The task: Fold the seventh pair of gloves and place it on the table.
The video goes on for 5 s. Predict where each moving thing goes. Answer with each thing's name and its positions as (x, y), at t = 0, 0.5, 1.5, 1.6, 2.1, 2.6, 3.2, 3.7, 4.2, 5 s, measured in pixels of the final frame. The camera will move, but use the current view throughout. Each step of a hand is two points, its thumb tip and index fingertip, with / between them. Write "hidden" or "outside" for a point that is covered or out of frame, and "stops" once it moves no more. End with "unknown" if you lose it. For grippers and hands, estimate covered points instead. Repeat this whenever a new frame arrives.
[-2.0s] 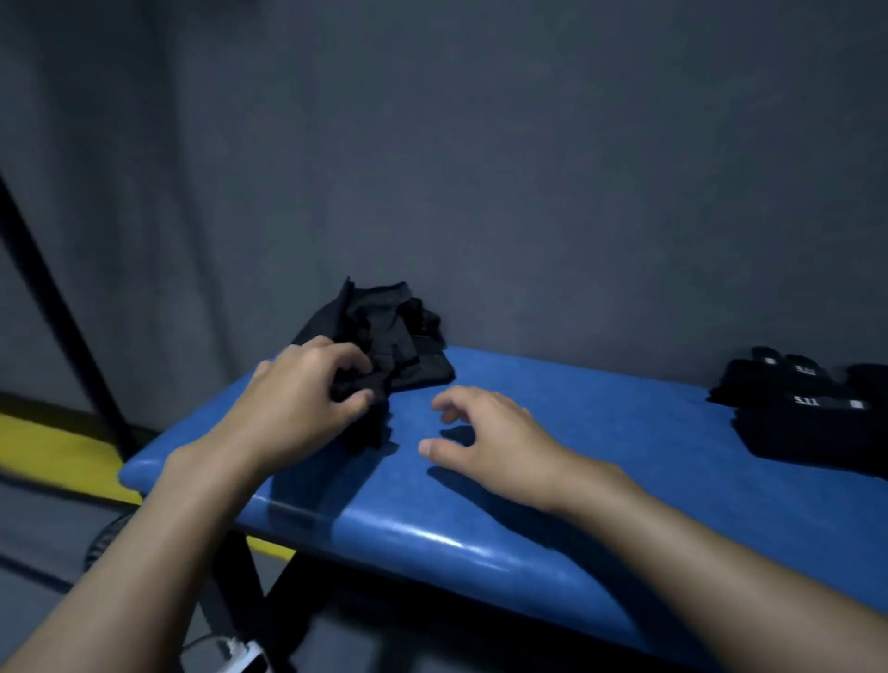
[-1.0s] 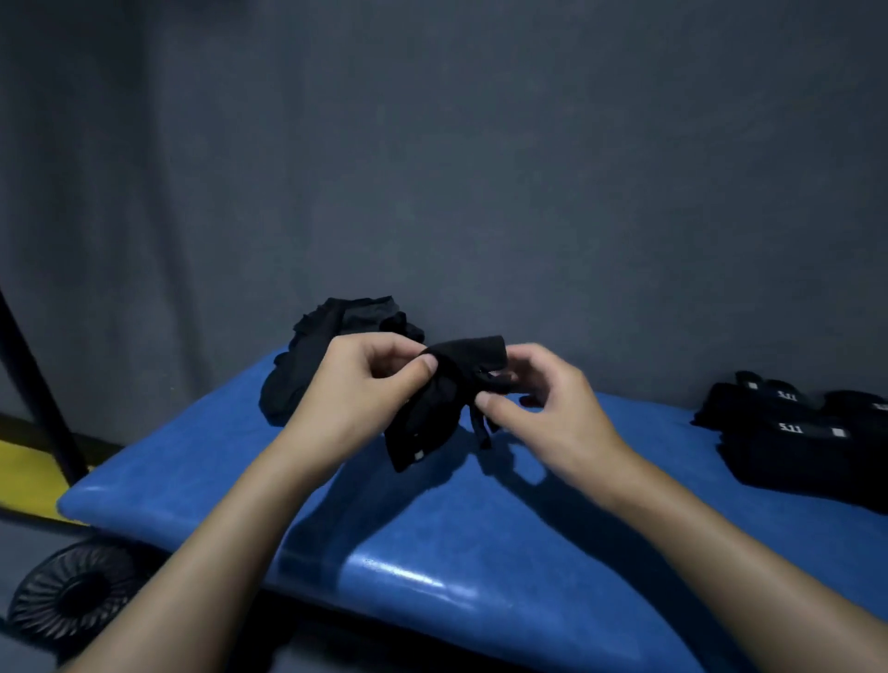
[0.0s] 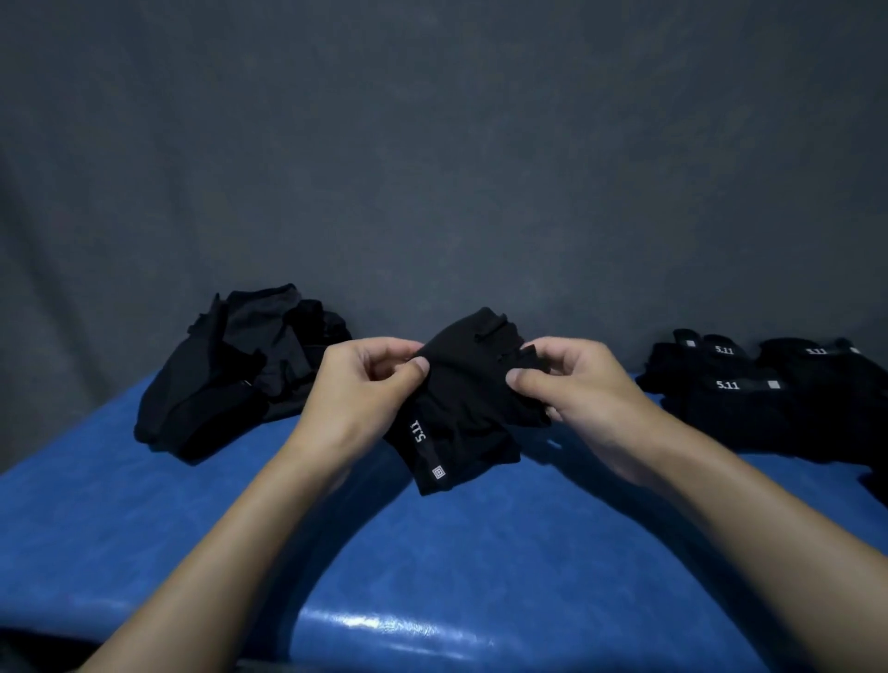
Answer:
black fingerless glove: (465, 400) (465, 381) (462, 452) (460, 452) (432, 457) (423, 467) (466, 503) stops
black fingerless glove: (194, 391) (194, 391) (194, 391) (194, 391) (205, 362) (193, 307) (410, 391) (468, 409) (477, 382) (472, 389)
left hand: (423, 360)/(438, 353) (470, 389)/(486, 362) (444, 426)/(434, 389) (438, 420)/(431, 395) (258, 388)/(255, 345) (220, 342)/(192, 259) (369, 374)/(371, 311) (415, 368)/(415, 327) (456, 421)/(464, 354) (421, 337)/(464, 342)
right hand: (509, 377)/(499, 372) (503, 372)/(471, 361) (477, 443)/(485, 408) (473, 448)/(478, 421) (424, 442)/(425, 426) (414, 433)/(405, 418) (449, 352)/(439, 355) (499, 334)/(492, 345) (507, 326)/(489, 329) (516, 358)/(527, 313)

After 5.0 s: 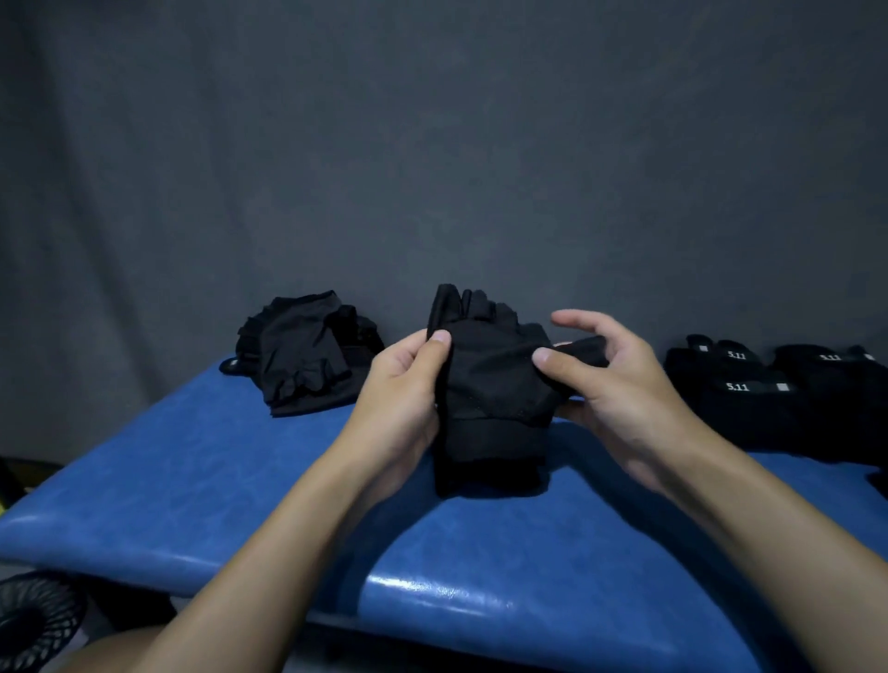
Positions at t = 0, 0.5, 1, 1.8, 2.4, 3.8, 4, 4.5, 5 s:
black fingerless glove: (493, 483) (495, 438) (482, 478) (482, 478) (482, 478) (482, 478) (482, 478) (481, 478) (468, 480)
black fingerless glove: (494, 382) (577, 443) (550, 411) (504, 396) (487, 418) (487, 422) (479, 408) (480, 429) (474, 427)
left hand: (449, 336)/(487, 342) (496, 445)/(477, 406) (506, 374)/(499, 351) (450, 358)/(429, 328) (435, 399)/(440, 383) (455, 396)/(468, 394) (454, 390)/(452, 370) (458, 417)/(455, 398) (437, 426)/(452, 416)
right hand: (533, 355)/(544, 316) (589, 418)/(626, 374) (587, 338)/(599, 317) (532, 368)/(563, 351) (515, 376)/(524, 368) (519, 403)/(520, 392) (507, 402)/(513, 377) (497, 413)/(505, 397) (483, 496)/(459, 445)

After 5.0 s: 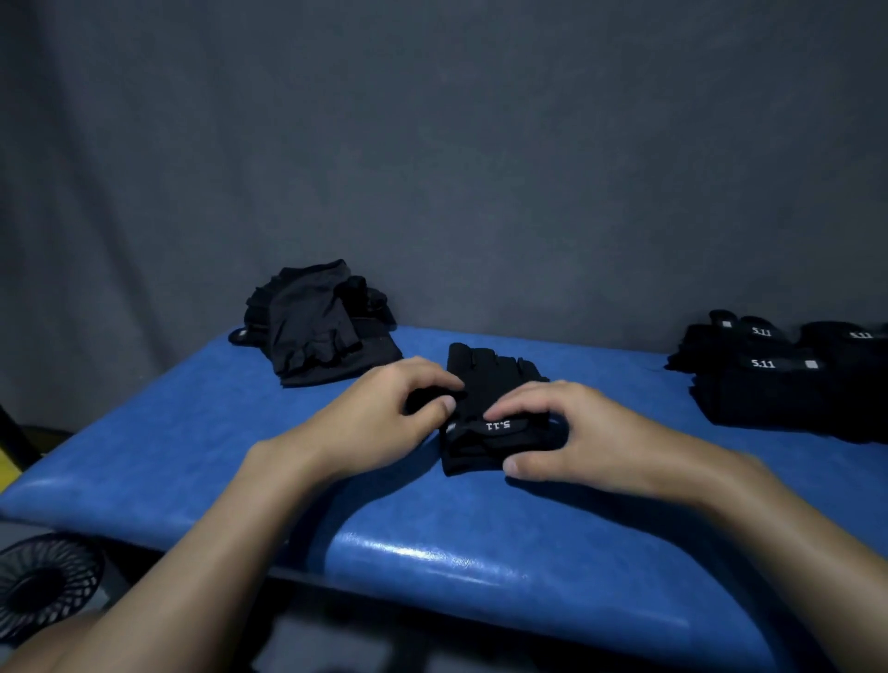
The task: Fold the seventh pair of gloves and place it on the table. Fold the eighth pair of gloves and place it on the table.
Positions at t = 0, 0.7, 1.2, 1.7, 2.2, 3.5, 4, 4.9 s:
black fingerless glove: (488, 451) (499, 448) (509, 415) (499, 410) (496, 412) outside outside outside
black fingerless glove: (491, 400) (498, 403) (507, 409) (498, 401) (495, 405) outside outside outside
left hand: (452, 399)/(467, 389) (465, 417)/(471, 410) (468, 441)/(458, 435) (464, 384)/(425, 426) (469, 427)/(473, 376) (826, 469)/(803, 413) (833, 469)/(815, 397) (645, 435)/(639, 390)
right hand: (500, 468)/(475, 417) (544, 466)/(502, 413) (539, 393)/(519, 401) (527, 387)/(528, 358) (522, 391)/(535, 367) outside (867, 558)/(886, 527) (679, 420)/(685, 403)

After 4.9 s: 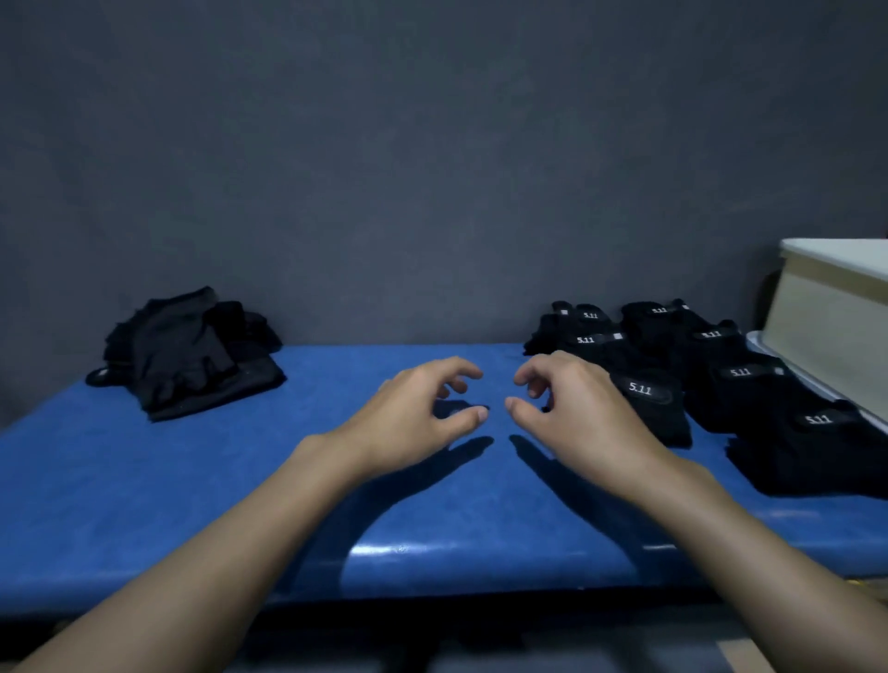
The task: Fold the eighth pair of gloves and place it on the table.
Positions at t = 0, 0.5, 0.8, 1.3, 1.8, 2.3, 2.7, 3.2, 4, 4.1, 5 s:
black fingerless glove: (649, 411) (627, 411) (628, 410) (617, 402) (590, 403) stops
black fingerless glove: (649, 405) (627, 407) (629, 405) (618, 396) (585, 398) stops
black fingerless glove: (180, 347) (180, 347) (180, 347) (180, 347) (180, 347) (180, 347) (189, 341) (270, 359) (357, 422) (346, 423) (356, 409)
black fingerless glove: (233, 383) (233, 383) (233, 383) (233, 383) (233, 383) (233, 383) (233, 383) (233, 383) (233, 383) (233, 383) (252, 374)
left hand: (485, 411)/(481, 374) (601, 427)/(606, 376) (602, 422)/(609, 379) (586, 404)/(602, 370) (370, 376)/(372, 351) (156, 362)/(145, 338) (145, 338)/(138, 312) (216, 297)/(209, 261) (314, 353)/(299, 345) (319, 373)/(311, 353) (255, 366)/(257, 340)
right hand: (504, 394)/(512, 379) (625, 434)/(639, 386) (621, 426)/(639, 379) (611, 404)/(630, 355) (411, 373)/(420, 335) (195, 345)/(201, 318) (196, 318)/(185, 305) (254, 320)/(233, 301) (392, 336)/(408, 304) (388, 359)/(399, 339) (358, 414)/(365, 383)

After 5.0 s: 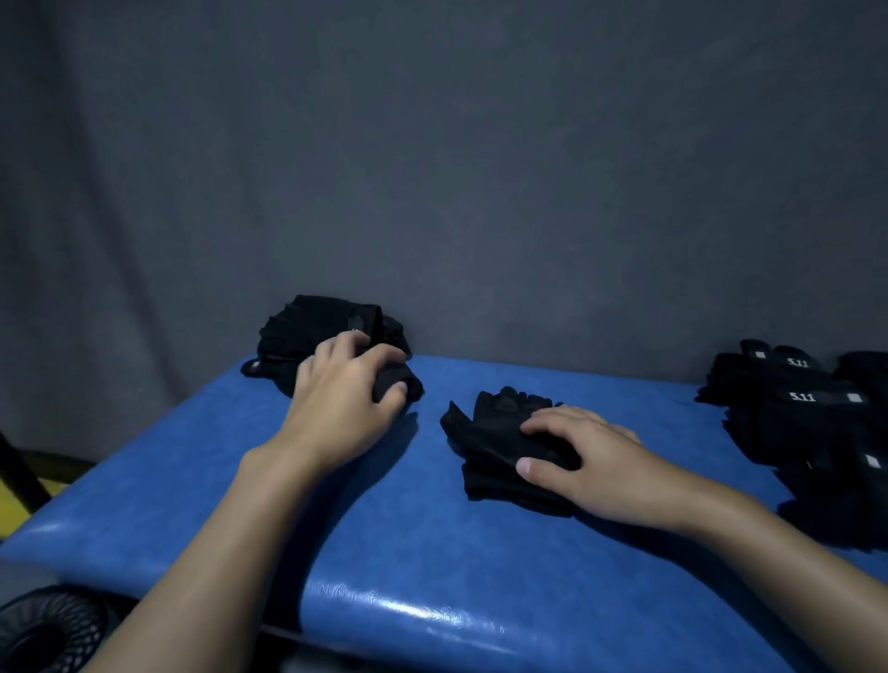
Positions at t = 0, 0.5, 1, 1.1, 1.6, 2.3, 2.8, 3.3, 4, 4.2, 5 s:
black fingerless glove: (511, 447) (509, 449) (511, 451) (514, 449) (521, 444) (531, 481) (531, 481) (531, 481) (531, 481) (531, 481) (538, 477)
black fingerless glove: (388, 382) (383, 383) (387, 382) (389, 375) (422, 420) (430, 439) (463, 393) (535, 370) (533, 412) (533, 423) (533, 426)
left hand: (403, 379)/(404, 350) (383, 385)/(383, 351) (380, 379)/(376, 349) (381, 372)/(386, 355) (435, 384)/(431, 374) (404, 404)/(409, 394) (422, 360)/(445, 339) (464, 354)/(491, 339) (501, 424)/(506, 389) (502, 427)/(511, 394) (487, 404)/(501, 381)
right hand: (514, 453)/(515, 414) (514, 456)/(513, 422) (515, 459)/(513, 425) (523, 455)/(519, 424) (502, 414)/(495, 384) (472, 434)/(460, 417) (487, 397)/(472, 354) (567, 373)/(559, 317) (554, 409)/(563, 379) (551, 430)/(563, 401) (563, 417)/(566, 383)

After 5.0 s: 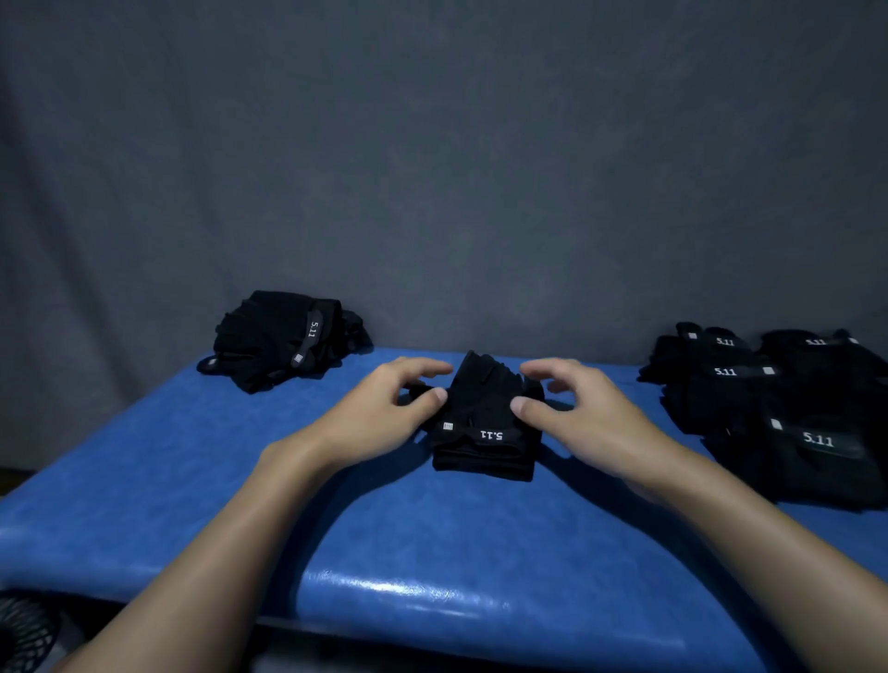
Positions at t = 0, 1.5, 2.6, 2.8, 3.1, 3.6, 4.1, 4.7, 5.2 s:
black fingerless glove: (486, 455) (485, 452) (501, 427) (497, 424) (496, 417) (496, 413) (592, 520) outside outside
black fingerless glove: (486, 409) (487, 414) (500, 421) (497, 415) (496, 408) (496, 405) (587, 507) (885, 567) outside
left hand: (440, 390)/(454, 368) (461, 400)/(466, 378) (470, 424)/(484, 411) (468, 399)/(476, 391) (463, 381)/(455, 368) (474, 415)/(473, 388) (536, 555)/(555, 483) (857, 624)/(837, 518) outside/(858, 498)
right hand: (509, 398)/(513, 367) (502, 458)/(479, 414) (541, 394)/(523, 405) (535, 385)/(526, 362) (523, 394)/(532, 369) (518, 393)/(533, 369) (618, 557)/(611, 444) outside outside

